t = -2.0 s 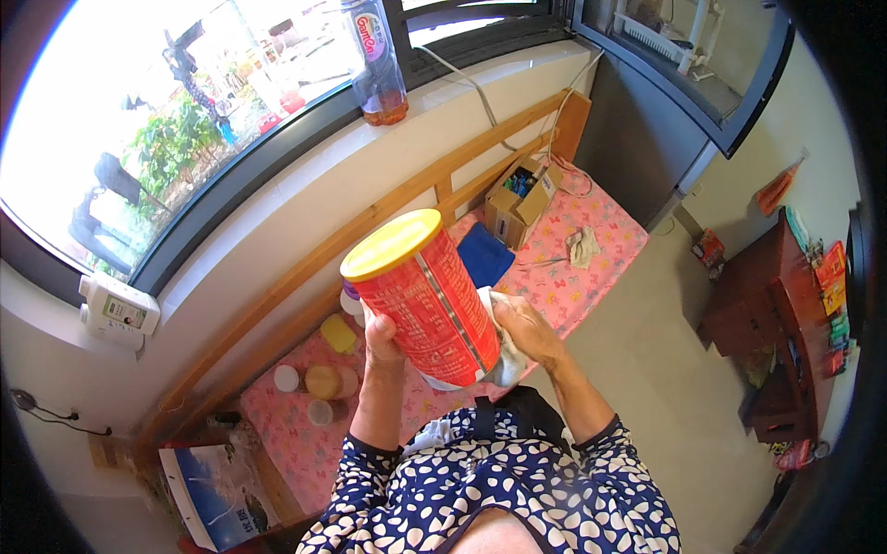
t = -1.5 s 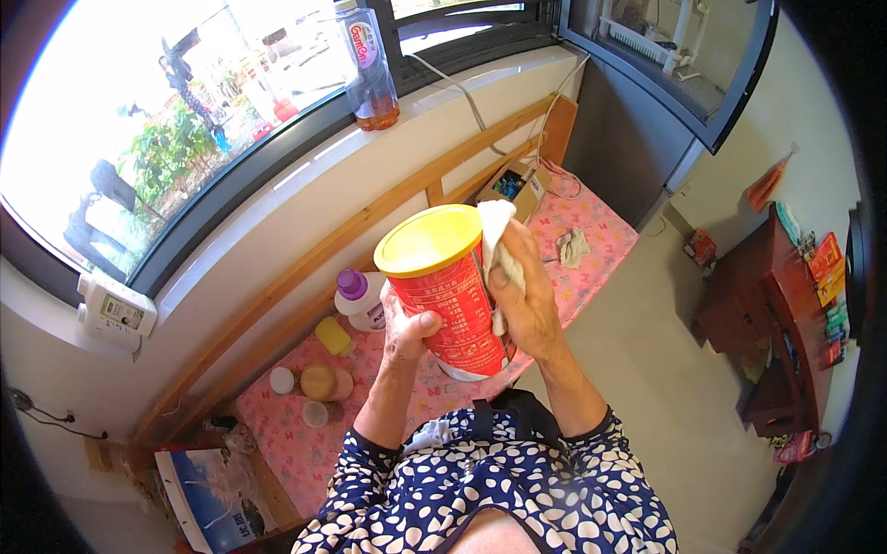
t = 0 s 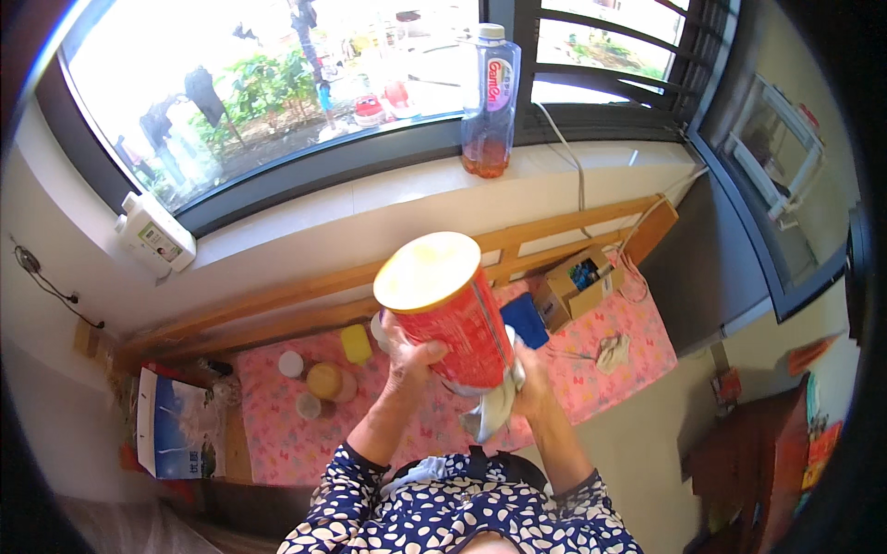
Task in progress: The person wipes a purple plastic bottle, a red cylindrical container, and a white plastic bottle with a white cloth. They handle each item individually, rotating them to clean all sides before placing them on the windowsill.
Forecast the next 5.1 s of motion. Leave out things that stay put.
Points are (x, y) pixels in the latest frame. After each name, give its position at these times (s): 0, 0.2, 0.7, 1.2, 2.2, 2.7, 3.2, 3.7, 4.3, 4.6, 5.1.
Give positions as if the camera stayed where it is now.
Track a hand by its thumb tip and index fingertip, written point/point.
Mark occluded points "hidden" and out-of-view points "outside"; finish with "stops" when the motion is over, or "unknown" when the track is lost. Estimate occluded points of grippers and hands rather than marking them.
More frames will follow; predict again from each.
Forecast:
red can with yellow lid: (445, 309) (413, 211) (422, 135) (428, 137) (431, 143) stops
white cloth: (498, 399) (475, 391) (495, 372) (492, 367) (380, 392) (348, 398) (260, 294) (303, 312) (329, 305) (351, 287) (362, 284)
white square bottle with green label: (159, 235) (159, 235) (159, 235) (159, 235) (158, 229) (165, 230) (242, 303) (285, 335) (310, 316) (321, 313) (335, 343)
left hand: (442, 338)/(419, 280) (430, 239)/(380, 200) (449, 150)/(387, 121) (457, 155)/(390, 125) (189, 229)/(151, 256) (185, 232)/(168, 238) (273, 324)/(245, 301) (320, 369)/(283, 320) (358, 356)/(312, 317) (368, 357)/(325, 316) (350, 387)/(327, 316)
right hand: (512, 346)/(485, 340) (483, 373)/(460, 373) (503, 357)/(482, 358) (499, 351)/(479, 355) (379, 374)/(372, 384) (349, 381)/(346, 381) (260, 316)/(261, 280) (288, 286)/(282, 277) (326, 319)/(333, 290) (344, 307)/(351, 274) (352, 291)/(344, 271)

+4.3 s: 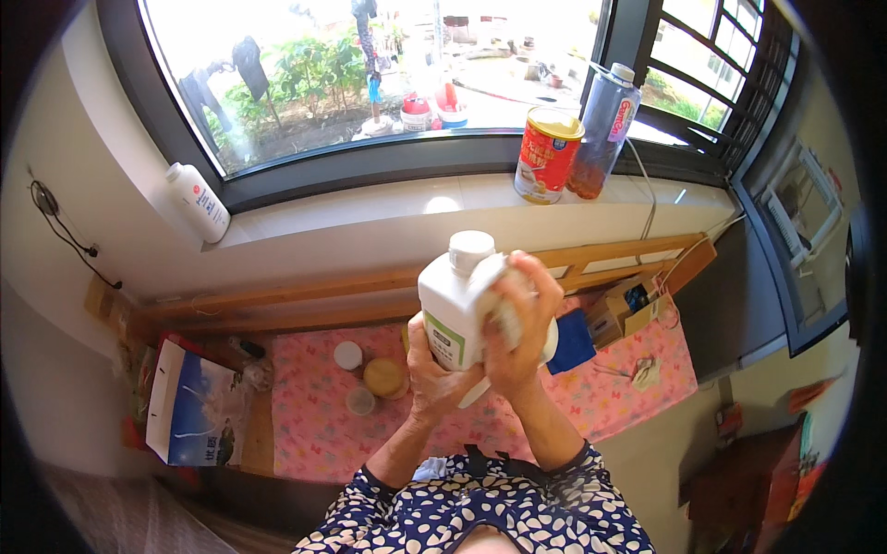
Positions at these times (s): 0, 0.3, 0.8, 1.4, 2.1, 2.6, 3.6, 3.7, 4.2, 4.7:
white cloth: (493, 298) (512, 282) (531, 281) (491, 325) (486, 336) (556, 305) (635, 338) (627, 344) (575, 391) (644, 331)
white square bottle with green label: (457, 307) (471, 305) (484, 337) (444, 323) (451, 326) (509, 346) (608, 389) (602, 383) (591, 354) (606, 376)
left hand: (489, 352)/(441, 309) (498, 354)/(452, 309) (477, 384)/(452, 309) (435, 353)/(426, 300) (443, 343)/(431, 295) (490, 362)/(475, 308) (548, 386)/(560, 360) (544, 377)/(557, 355) (552, 362)/(551, 322) (571, 392)/(564, 335)
right hand: (490, 312)/(498, 284) (504, 301)/(510, 270) (527, 287)/(504, 266) (471, 356)/(475, 311) (468, 363)/(468, 336) (544, 332)/(543, 295) (630, 352)/(619, 319) (624, 359)/(613, 325) (554, 411)/(568, 384) (643, 336)/(632, 303)

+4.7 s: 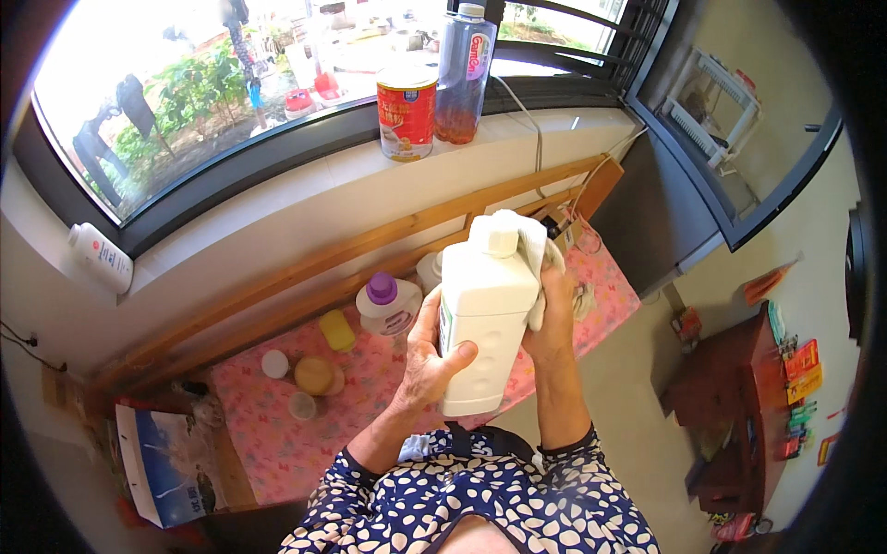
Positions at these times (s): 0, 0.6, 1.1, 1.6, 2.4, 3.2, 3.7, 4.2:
white cloth: (535, 256) (555, 266) (539, 280) (541, 242) (556, 269) (557, 260) (553, 260) (541, 257)
white square bottle with green label: (484, 313) (495, 299) (483, 261) (479, 273) (485, 298) (504, 315) (499, 319) (485, 307)
left hand: (473, 340)/(454, 284) (486, 330)/(468, 269) (490, 329)/(429, 257) (509, 341)/(442, 249) (497, 357)/(448, 269) (503, 361)/(472, 290) (487, 362)/(462, 288) (483, 366)/(449, 278)
right hand: (533, 261)/(514, 230) (514, 310)/(531, 238) (478, 303)/(527, 251) (520, 279)/(526, 237) (546, 278)/(547, 262) (567, 252)/(547, 245) (554, 260)/(533, 256) (542, 249)/(521, 246)

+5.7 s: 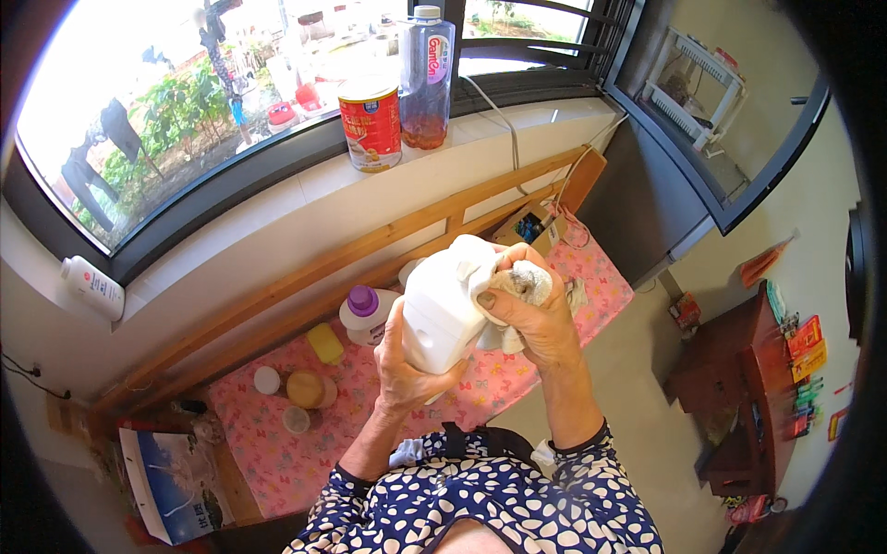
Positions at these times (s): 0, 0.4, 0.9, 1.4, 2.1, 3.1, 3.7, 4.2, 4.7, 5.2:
white cloth: (498, 283) (522, 288) (529, 292) (487, 330) (540, 295) (472, 309) (466, 312) (455, 370) (439, 367) (475, 307)
white square bottle with green label: (445, 312) (463, 332) (471, 349) (494, 386) (480, 345) (442, 315) (440, 312) (429, 303) (421, 296) (428, 314)
left hand: (461, 364)/(405, 293) (458, 393)/(422, 300) (451, 408)/(438, 317) (460, 422)/(470, 357) (461, 405)/(450, 314) (456, 349)/(416, 282) (442, 351)/(405, 278) (414, 333)/(398, 283) (396, 319)/(394, 275) (426, 348)/(410, 292)
right hand: (484, 297)/(500, 272) (517, 307)/(517, 273) (520, 314)/(503, 279) (490, 364)/(470, 347) (525, 300)/(501, 284) (452, 317)/(461, 266) (453, 329)/(460, 279) (451, 381)/(442, 347) (444, 375)/(429, 350) (464, 325)/(473, 272)

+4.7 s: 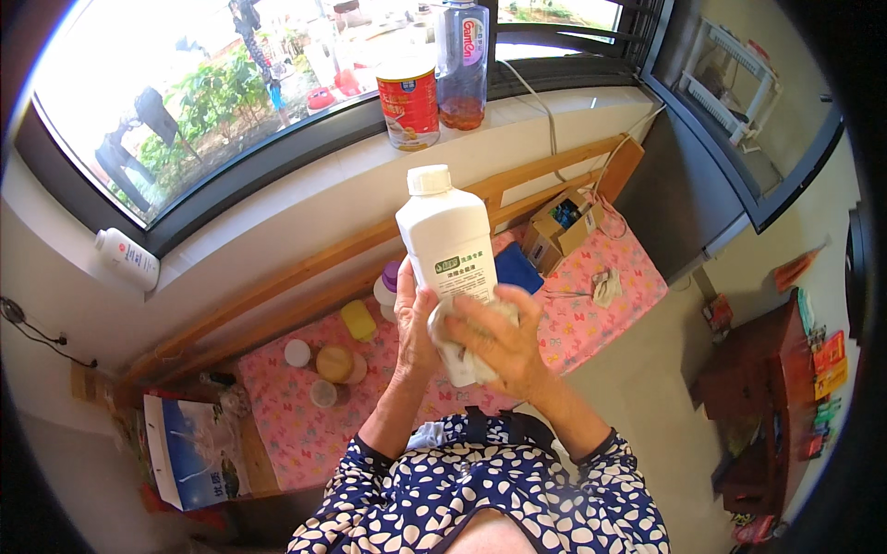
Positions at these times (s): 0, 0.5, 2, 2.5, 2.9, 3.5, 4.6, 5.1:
white cloth: (466, 339) (504, 278) (478, 303) (493, 292) (514, 283) (512, 336) (532, 271) (500, 286)
white square bottle with green label: (452, 267) (458, 286) (435, 278) (443, 274) (462, 277) (443, 258) (485, 295) (478, 285)
left hand: (425, 287)/(426, 248) (453, 318)/(442, 266) (391, 288)/(434, 262) (400, 275)/(447, 254) (414, 275)/(457, 256) (400, 260)/(439, 241) (473, 319)/(475, 277) (475, 306)/(467, 267)
right hand: (470, 347)/(456, 321) (492, 296)/(504, 244) (470, 328)/(476, 275) (483, 319)/(486, 270) (500, 302)/(508, 255) (497, 352)/(509, 313) (529, 275)/(530, 237) (497, 295)/(506, 256)

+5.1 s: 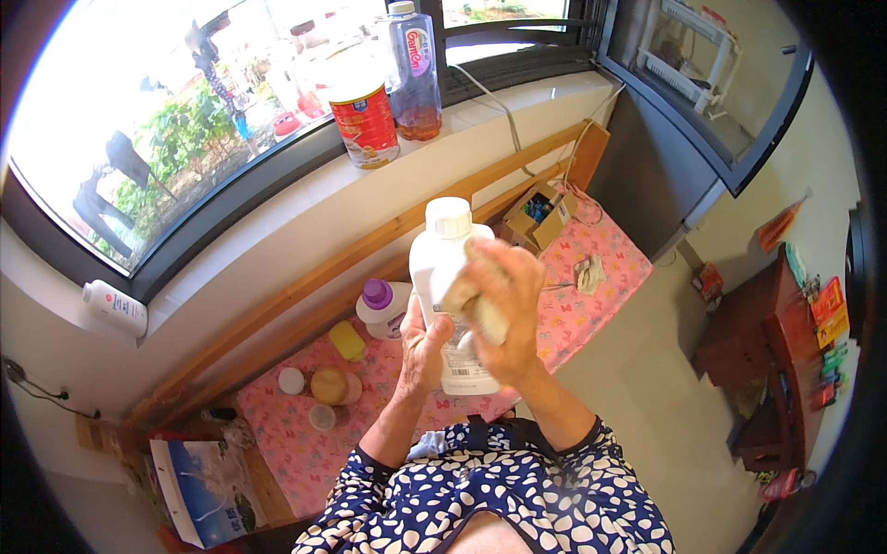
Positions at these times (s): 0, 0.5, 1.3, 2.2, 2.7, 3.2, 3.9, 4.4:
white cloth: (471, 294) (501, 280) (481, 317) (499, 258) (456, 336) (478, 264) (472, 330) (484, 314)
white square bottle with green label: (453, 294) (444, 294) (428, 266) (459, 312) (420, 303) (438, 313) (415, 295) (407, 290)
left hand: (451, 316)/(441, 277) (430, 321)/(430, 283) (454, 297)/(416, 259) (468, 345)/(452, 299) (424, 338)/(431, 291) (426, 341)/(435, 290) (393, 325)/(422, 270) (374, 311)/(394, 266)
right hand: (470, 303)/(473, 263) (493, 295)/(483, 265) (442, 339)/(487, 282) (506, 264)/(469, 249) (459, 356)/(464, 295) (487, 255)/(462, 247) (460, 362)/(466, 296) (489, 321)/(479, 294)

